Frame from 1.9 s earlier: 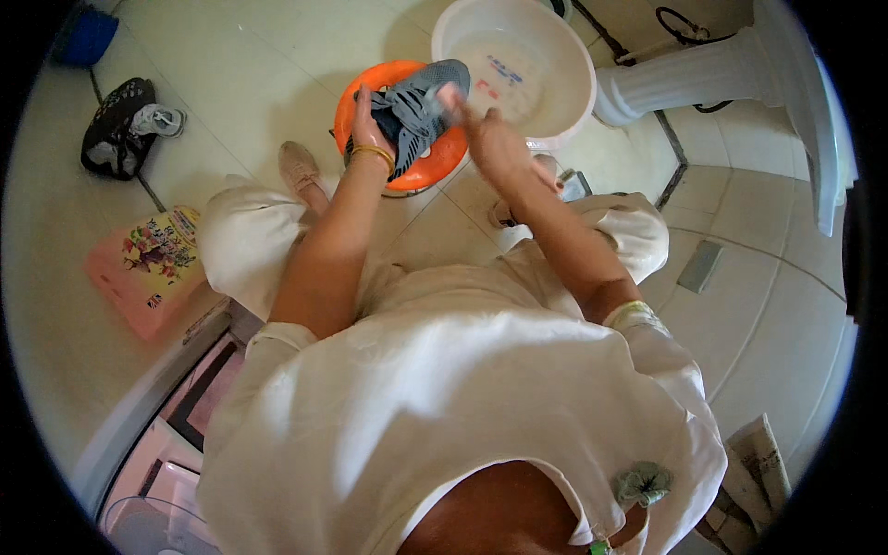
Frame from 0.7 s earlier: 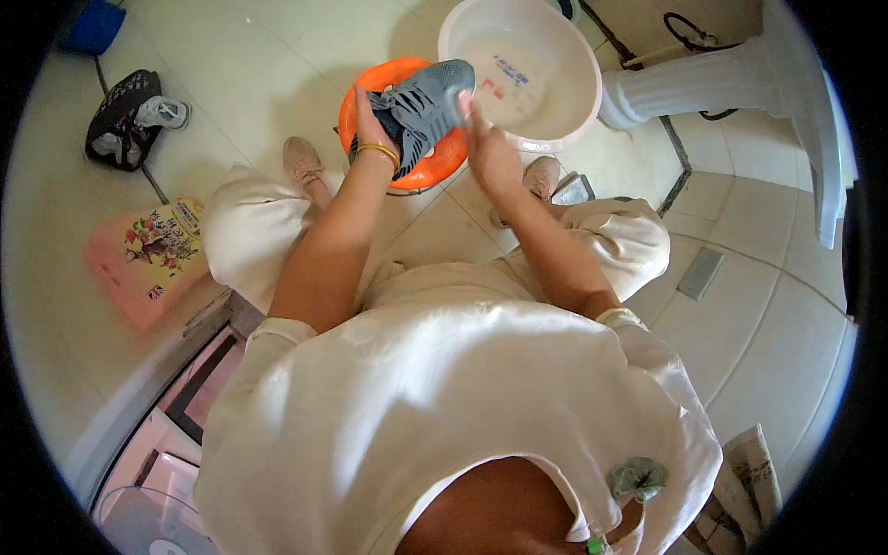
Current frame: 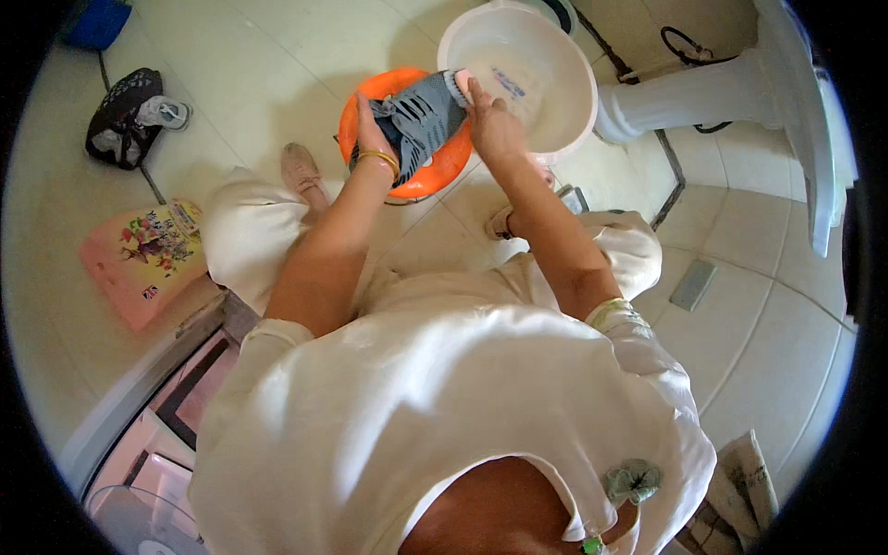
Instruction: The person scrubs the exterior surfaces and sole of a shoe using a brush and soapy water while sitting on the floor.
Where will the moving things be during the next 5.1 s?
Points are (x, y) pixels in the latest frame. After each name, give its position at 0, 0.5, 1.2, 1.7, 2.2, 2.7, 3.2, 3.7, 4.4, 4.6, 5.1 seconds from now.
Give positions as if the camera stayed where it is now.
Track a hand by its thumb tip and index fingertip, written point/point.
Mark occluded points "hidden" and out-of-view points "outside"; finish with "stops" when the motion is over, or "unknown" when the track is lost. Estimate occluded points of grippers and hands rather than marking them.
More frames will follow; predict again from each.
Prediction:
gray sneaker: (416, 121) (413, 121) (410, 122) (421, 120) (418, 119) (415, 120) (419, 120) (410, 119) (411, 117) (409, 113) (404, 107)
pink scrub brush: (480, 105) (442, 128) (444, 131) (490, 105) (477, 99) (458, 122) (485, 78) (489, 93) (445, 128) (483, 90) (438, 124)
left hand: (355, 91)/(399, 87) (354, 96)/(401, 91) (358, 96)/(402, 91) (359, 92)/(403, 90) (356, 94)/(403, 89) (359, 94)/(403, 92) (362, 92)/(405, 90) (434, 134)/(436, 119) (445, 132)/(441, 128) (435, 136)/(433, 131) (421, 132)/(428, 133)
right hand: (467, 115)/(467, 85) (444, 128)/(435, 98) (447, 126)/(446, 99) (470, 107)/(471, 79) (464, 113)/(462, 85) (462, 124)/(452, 98) (469, 85)/(462, 62) (481, 94)/(486, 69) (460, 126)/(450, 93) (462, 109)/(457, 81) (435, 132)/(436, 104)

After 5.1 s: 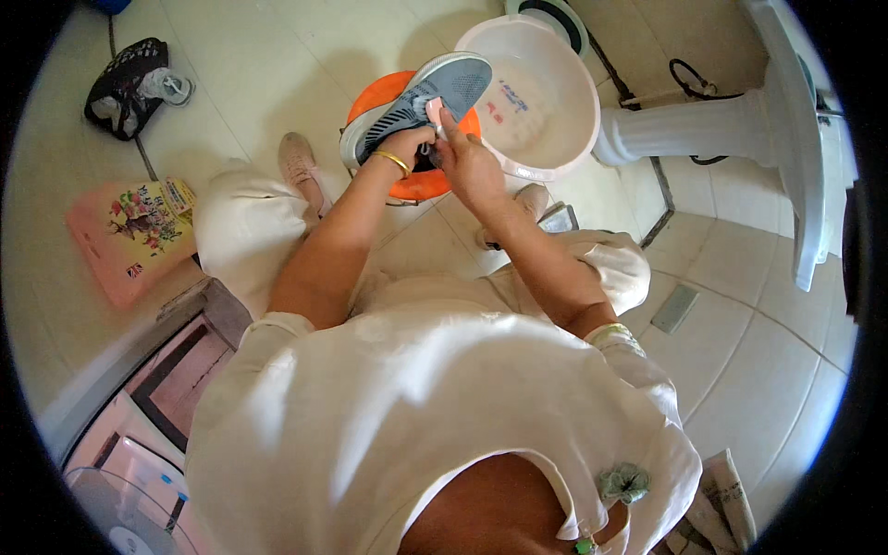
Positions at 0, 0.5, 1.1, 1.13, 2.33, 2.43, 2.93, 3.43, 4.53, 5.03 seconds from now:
pink scrub brush: (450, 130) (479, 109) (436, 154) (435, 156) (412, 140) (456, 111) (489, 111) (462, 146) (470, 118) (459, 139)
left hand: (430, 136)/(436, 138) (400, 90)/(423, 90) (384, 89)/(413, 91) (384, 90)/(413, 92) (377, 85)/(415, 88) (380, 80)/(424, 85) (385, 80)/(418, 82) (378, 81)/(420, 84) (425, 106)/(425, 102) (415, 113)/(414, 108)
right hand: (446, 138)/(450, 110) (465, 116)/(469, 90) (442, 156)/(441, 124) (433, 167)/(431, 134) (413, 148)/(412, 116) (442, 125)/(440, 98) (484, 115)/(493, 84) (459, 156)/(463, 124) (469, 120)/(484, 105) (460, 143)/(471, 129)

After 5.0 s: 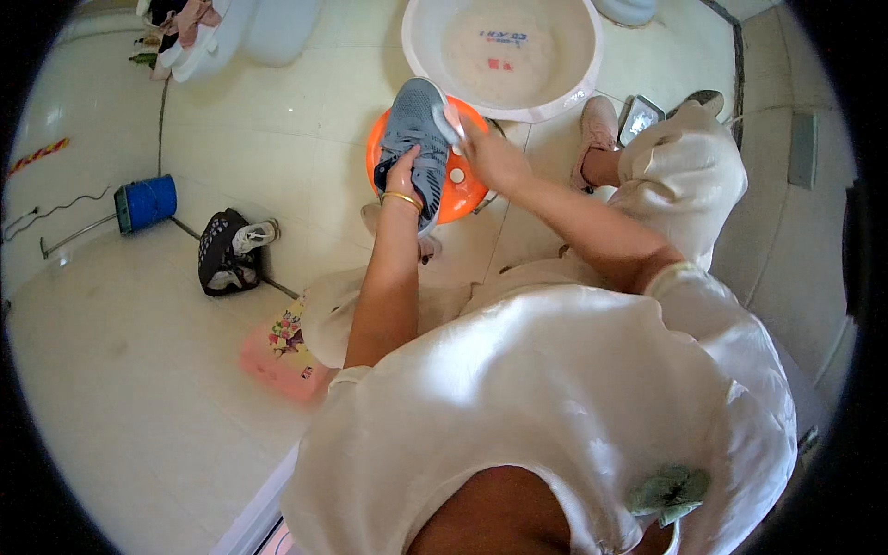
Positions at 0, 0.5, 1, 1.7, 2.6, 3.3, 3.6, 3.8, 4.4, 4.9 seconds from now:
gray sneaker: (412, 144) (412, 144) (423, 157) (415, 163) (424, 152) stops
pink scrub brush: (462, 136) (461, 125) (507, 108) (476, 115) (503, 70) (486, 120) (518, 122) (464, 112) (426, 106) (397, 112)
left hand: (416, 140)/(417, 133) (418, 142)/(417, 134) (417, 164)/(420, 160) (446, 153)/(419, 162) (443, 145)/(431, 145) (436, 153)/(423, 147) (435, 157)/(420, 144) (441, 153)/(426, 144) (448, 156)/(430, 150) (450, 163)/(436, 155)
right hand: (464, 140)/(467, 116) (464, 127)/(463, 104) (505, 110)/(501, 100) (473, 121)/(465, 92) (490, 62)/(484, 54) (473, 125)/(462, 112) (497, 128)/(481, 118) (453, 122)/(446, 112) (416, 123)/(402, 111) (382, 126)/(361, 120)

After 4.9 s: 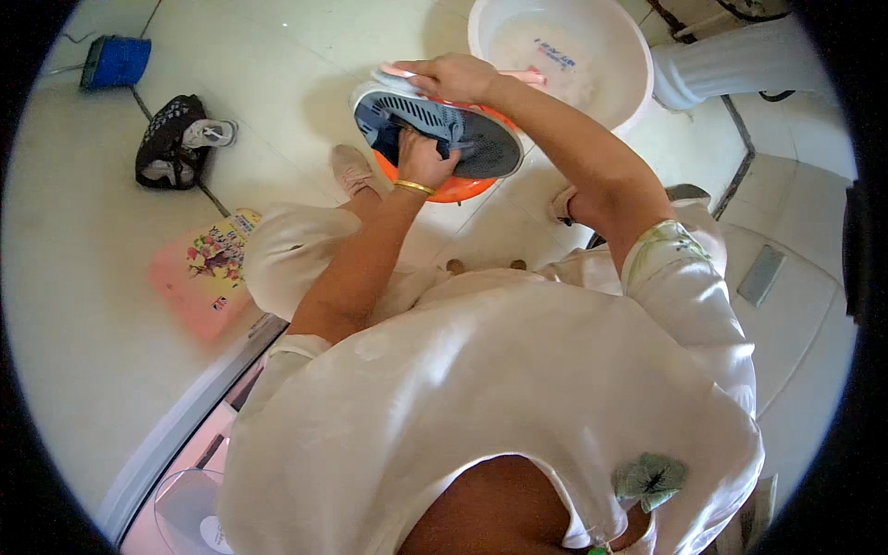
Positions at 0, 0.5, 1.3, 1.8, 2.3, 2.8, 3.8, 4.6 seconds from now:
gray sneaker: (437, 128) (437, 129) (440, 108) (446, 105) (447, 110) (465, 105) (459, 104) (456, 105)
pink scrub brush: (433, 75) (448, 86) (476, 114) (463, 152) (477, 118) (490, 65) (463, 109) (486, 120)
left hand: (457, 147)/(446, 134) (458, 147)/(445, 131) (407, 84)/(439, 81) (400, 105)/(435, 88) (392, 111)/(424, 88) (428, 108)/(447, 91) (410, 100)/(441, 84) (402, 109)/(438, 90)
right hand: (412, 81)/(392, 65) (431, 92)/(416, 74) (479, 129)/(481, 92) (457, 153)/(448, 119) (475, 133)/(462, 102) (479, 78)/(471, 49) (463, 122)/(443, 91) (482, 130)/(479, 99)

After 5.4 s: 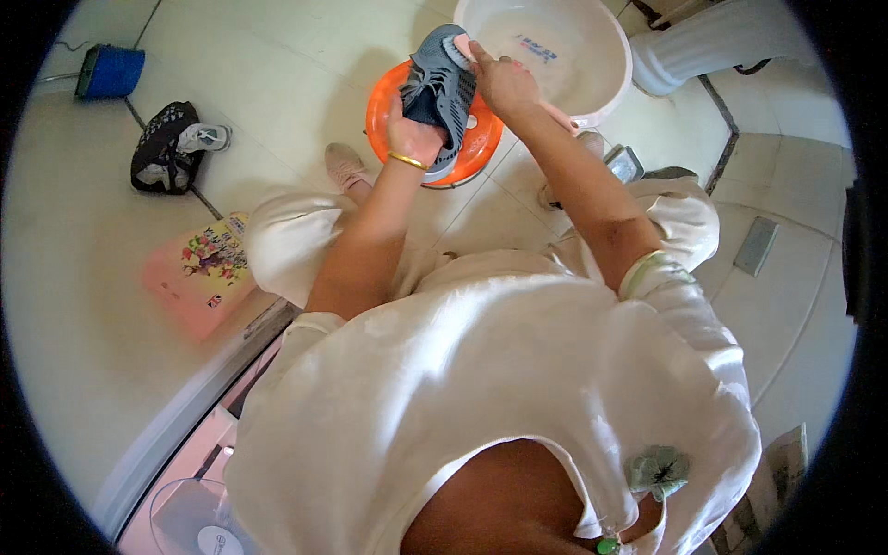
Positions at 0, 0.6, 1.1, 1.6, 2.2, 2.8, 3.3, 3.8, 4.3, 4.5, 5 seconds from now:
gray sneaker: (438, 97) (430, 96) (446, 85) (401, 81) (394, 83) (417, 93) (444, 92) (446, 80) stops
pink scrub brush: (486, 68) (455, 150) (598, 55) (627, 177) (604, 187) (711, 136) (482, 81) (469, 136) (474, 97) (466, 129) (460, 106)
left hand: (392, 90)/(426, 73) (386, 94)/(416, 78) (424, 111)/(438, 92) (390, 106)/(383, 98) (337, 105)/(329, 82) (372, 129)/(366, 113) (414, 101)/(413, 92) (417, 91)/(433, 76) (412, 91)/(429, 71) (397, 96)/(423, 75) (407, 89)/(427, 69)
right hand: (470, 78)/(467, 51) (444, 144)/(436, 115) (593, 53)/(587, 34) (625, 175)/(628, 179) (600, 180)/(607, 177) (718, 134)/(702, 122) (493, 90)/(488, 72) (482, 146)/(476, 114) (473, 111)/(452, 81) (472, 130)/(454, 102) (463, 116)/(452, 87)

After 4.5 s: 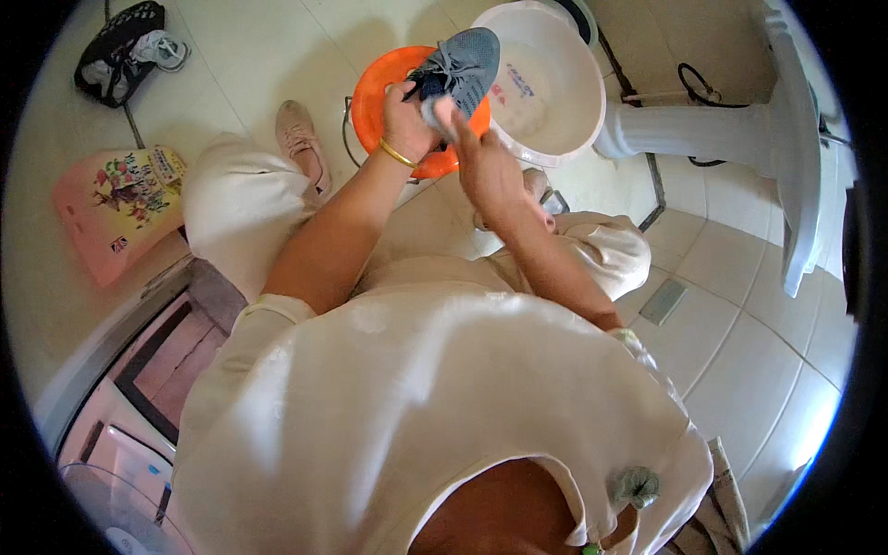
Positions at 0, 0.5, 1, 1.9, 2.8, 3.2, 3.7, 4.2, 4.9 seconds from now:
gray sneaker: (452, 80) (456, 80) (456, 85) (457, 84) (462, 84) (456, 96) (458, 90) (461, 95) (450, 109)
pink scrub brush: (463, 133) (473, 110) (490, 78) (500, 67) (488, 86) (507, 85) (465, 109) (521, 93) (535, 108)
left hand: (410, 75)/(443, 68) (423, 73)/(451, 64) (426, 75)/(454, 67) (422, 79)/(448, 69) (433, 81)/(455, 70) (462, 120)/(467, 112) (464, 110)/(462, 115) (467, 107)/(472, 117) (444, 110)/(449, 116)
right hand: (469, 137)/(464, 104) (471, 121)/(473, 91) (479, 86)/(471, 59) (480, 79)/(479, 54) (486, 96)/(482, 69) (498, 90)/(504, 62) (479, 109)/(479, 78) (506, 100)/(511, 68) (534, 116)/(522, 88)

